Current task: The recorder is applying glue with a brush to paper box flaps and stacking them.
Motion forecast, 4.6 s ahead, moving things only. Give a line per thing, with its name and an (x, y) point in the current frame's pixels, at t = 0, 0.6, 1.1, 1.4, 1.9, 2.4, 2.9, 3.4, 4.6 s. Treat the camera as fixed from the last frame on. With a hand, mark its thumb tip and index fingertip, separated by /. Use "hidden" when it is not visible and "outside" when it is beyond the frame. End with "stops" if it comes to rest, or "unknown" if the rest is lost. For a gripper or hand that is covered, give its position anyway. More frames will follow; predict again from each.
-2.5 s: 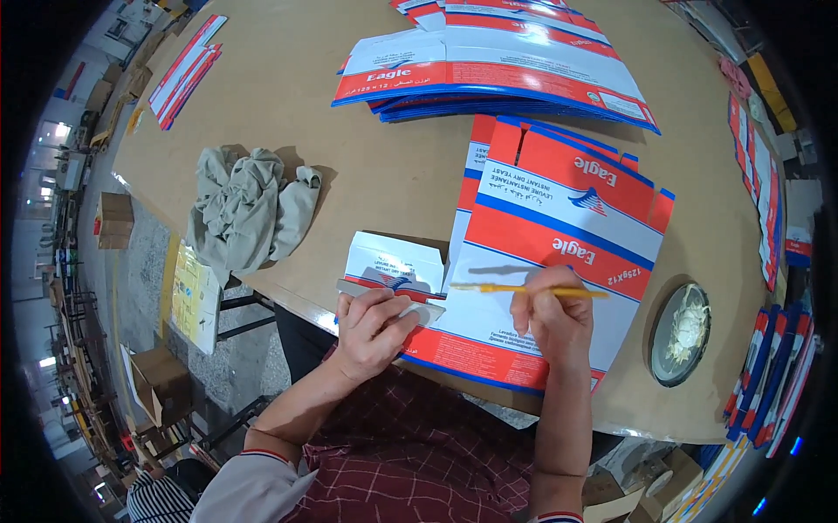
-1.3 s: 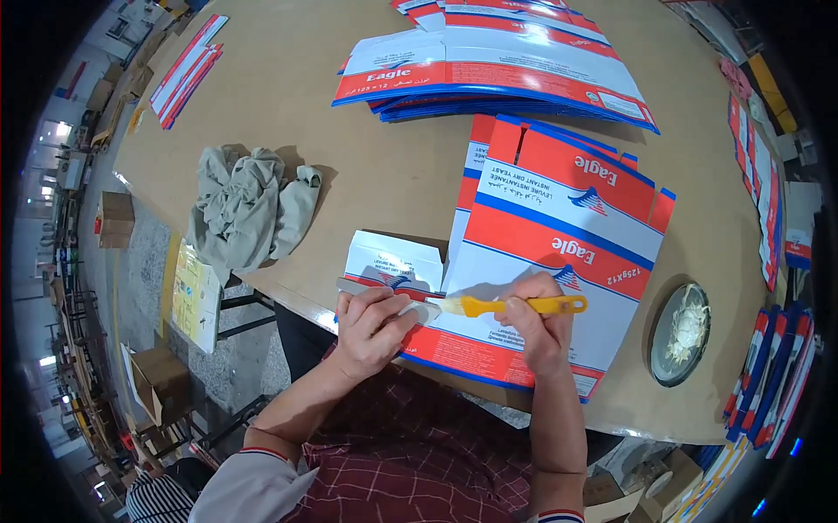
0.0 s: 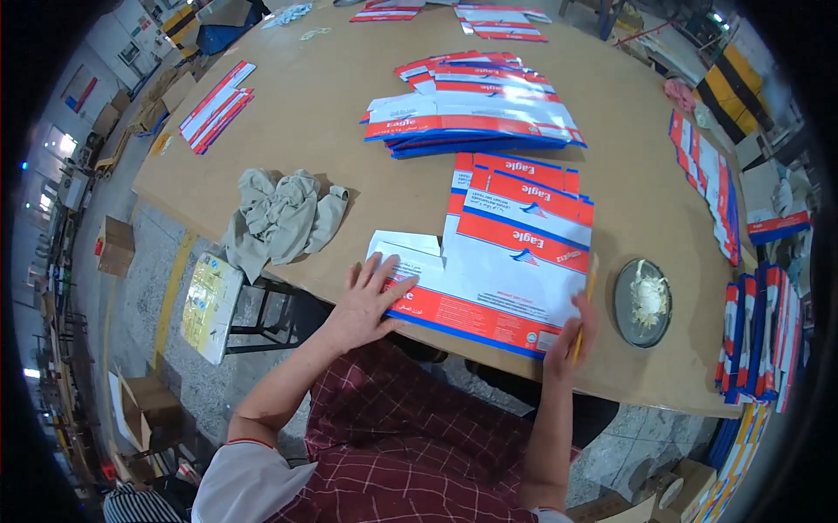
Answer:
yellow glue brush: (584, 311) (567, 315) (570, 344) (569, 345) (576, 405) (519, 309) (663, 341) (664, 344) (675, 352)
flat red, white and blue Eagle box: (504, 265) (501, 259) (519, 274) (517, 275) (517, 275) hidden hidden hidden hidden
flat red, white and blue Eagle box: (487, 107) (487, 107) (487, 107) (481, 101) (518, 255) (524, 275) (525, 279) stops
left hand: (404, 325)/(414, 280) (405, 326)/(405, 281) (408, 313)/(405, 287) (435, 146)/(431, 110) (406, 302)/(430, 272) (417, 283)/(428, 260) (415, 273)/(426, 255) (410, 274)/(425, 255) (405, 280)/(416, 262)
right hand: (571, 314)/(580, 296) (547, 324)/(562, 313) (557, 347)/(567, 342) (552, 349)/(560, 342) (528, 378)/(544, 374) (497, 322)/(513, 309) (667, 333)/(659, 330) (664, 337)/(658, 334) (687, 359)/(677, 357)

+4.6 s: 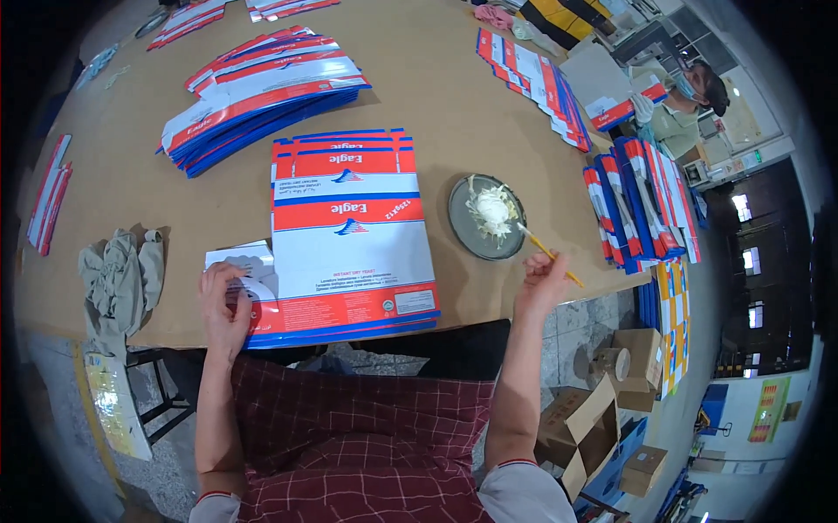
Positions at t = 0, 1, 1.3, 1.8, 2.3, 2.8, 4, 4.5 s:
yellow glue brush: (545, 250) (313, 295) (301, 303) (292, 309) (318, 284) (329, 279) (320, 317) (318, 318)
flat red, white and blue Eagle box: (344, 246) (327, 245) (326, 245) (326, 246) stops
left hand: (236, 295)/(237, 273) (247, 301)/(238, 311) (246, 301)/(238, 311) (246, 301)/(239, 312) (248, 302)/(238, 313) (242, 301)/(226, 313) (221, 305)/(208, 319) (221, 304)/(207, 318)
right hand: (561, 252)/(549, 254) (295, 286)/(308, 302) (282, 297)/(298, 306) (271, 307)/(288, 313) (302, 271)/(312, 292) (338, 258)/(323, 278) (326, 301)/(311, 317) (322, 302)/(307, 318)

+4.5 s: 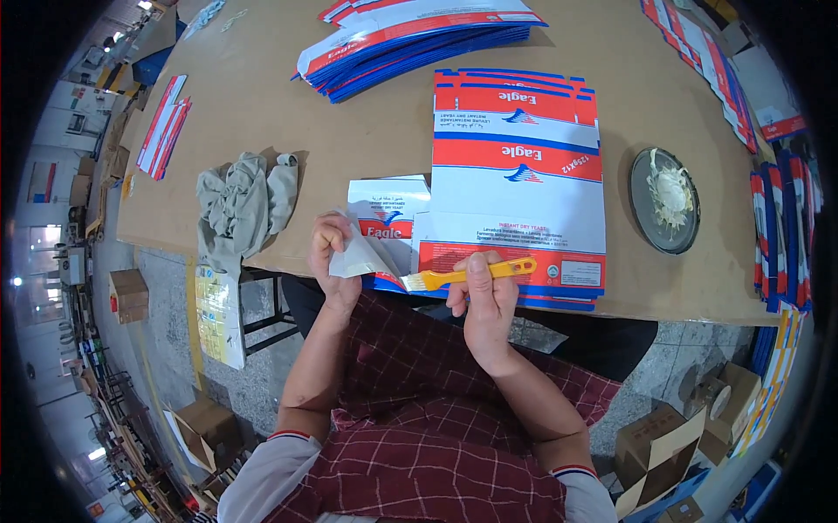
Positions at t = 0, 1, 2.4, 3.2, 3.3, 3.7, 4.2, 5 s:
yellow glue brush: (471, 275) (474, 267) (463, 257) (429, 243) (418, 254) (409, 263) (394, 261) (438, 258)
right hand: (481, 258)/(458, 271) (489, 253)/(462, 264) (467, 246)/(447, 257) (407, 247)/(413, 253) (399, 259)/(405, 264) (385, 272)/(397, 269) (367, 272)/(379, 268) (420, 259)/(423, 264)

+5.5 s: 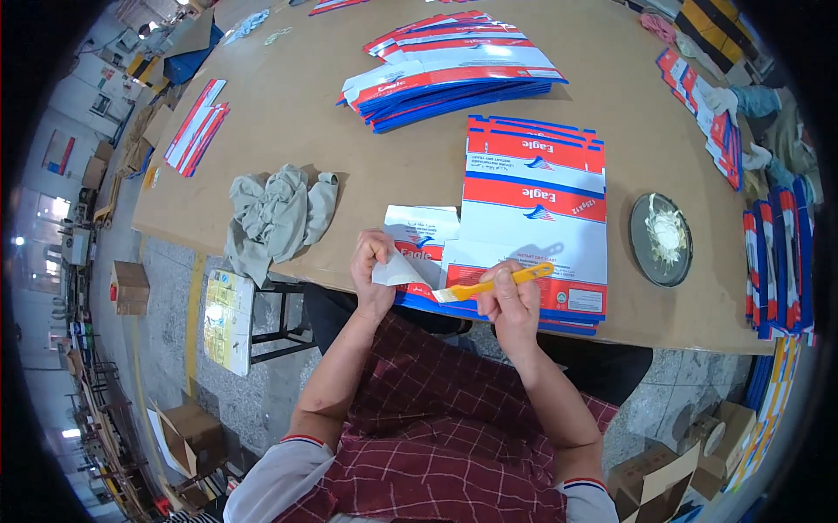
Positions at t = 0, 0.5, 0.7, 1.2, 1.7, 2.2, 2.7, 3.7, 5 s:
yellow glue brush: (495, 282) (499, 282) (490, 273) (495, 278) (489, 282) (489, 287) (538, 270) (526, 276) (530, 276)
left hand: (396, 255)/(381, 261) (395, 255)/(380, 261) (396, 256)/(379, 261) (393, 254)/(379, 260) (392, 254)/(378, 261) (392, 254)/(377, 259) (394, 252)/(381, 259) (423, 293)/(426, 249) (417, 275)/(431, 246)
right hand: (501, 268)/(481, 284) (512, 266)/(489, 280) (504, 257)/(482, 271) (510, 262)/(489, 277) (497, 266)/(478, 281) (504, 269)/(482, 286) (573, 262)/(545, 266) (499, 307)/(520, 283) (517, 289)/(527, 280)

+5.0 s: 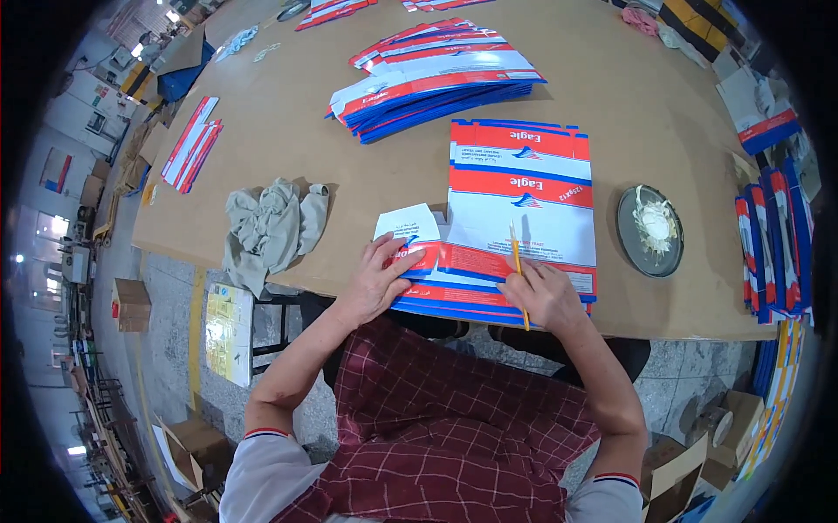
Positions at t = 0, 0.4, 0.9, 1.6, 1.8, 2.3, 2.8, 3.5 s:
yellow glue brush: (519, 275) (515, 282) (512, 289) (510, 308) (510, 305) (519, 304) (522, 298) (527, 293)
flat red, white and blue Eagle box: (511, 217) (513, 217) (514, 218) (510, 234) stops
left hand: (408, 279)/(420, 250) (422, 278)/(436, 249) (422, 282)/(433, 260) (443, 300)/(434, 261) (453, 284)/(443, 242) (447, 285)/(442, 237) (433, 277)/(420, 237) (414, 317)/(409, 261)
right hand: (506, 288)/(516, 279) (505, 294)/(510, 287) (503, 298)/(505, 291) (500, 318)/(504, 313) (499, 318)/(507, 312) (497, 319)/(512, 307) (497, 311)/(513, 299) (499, 324)/(519, 293)

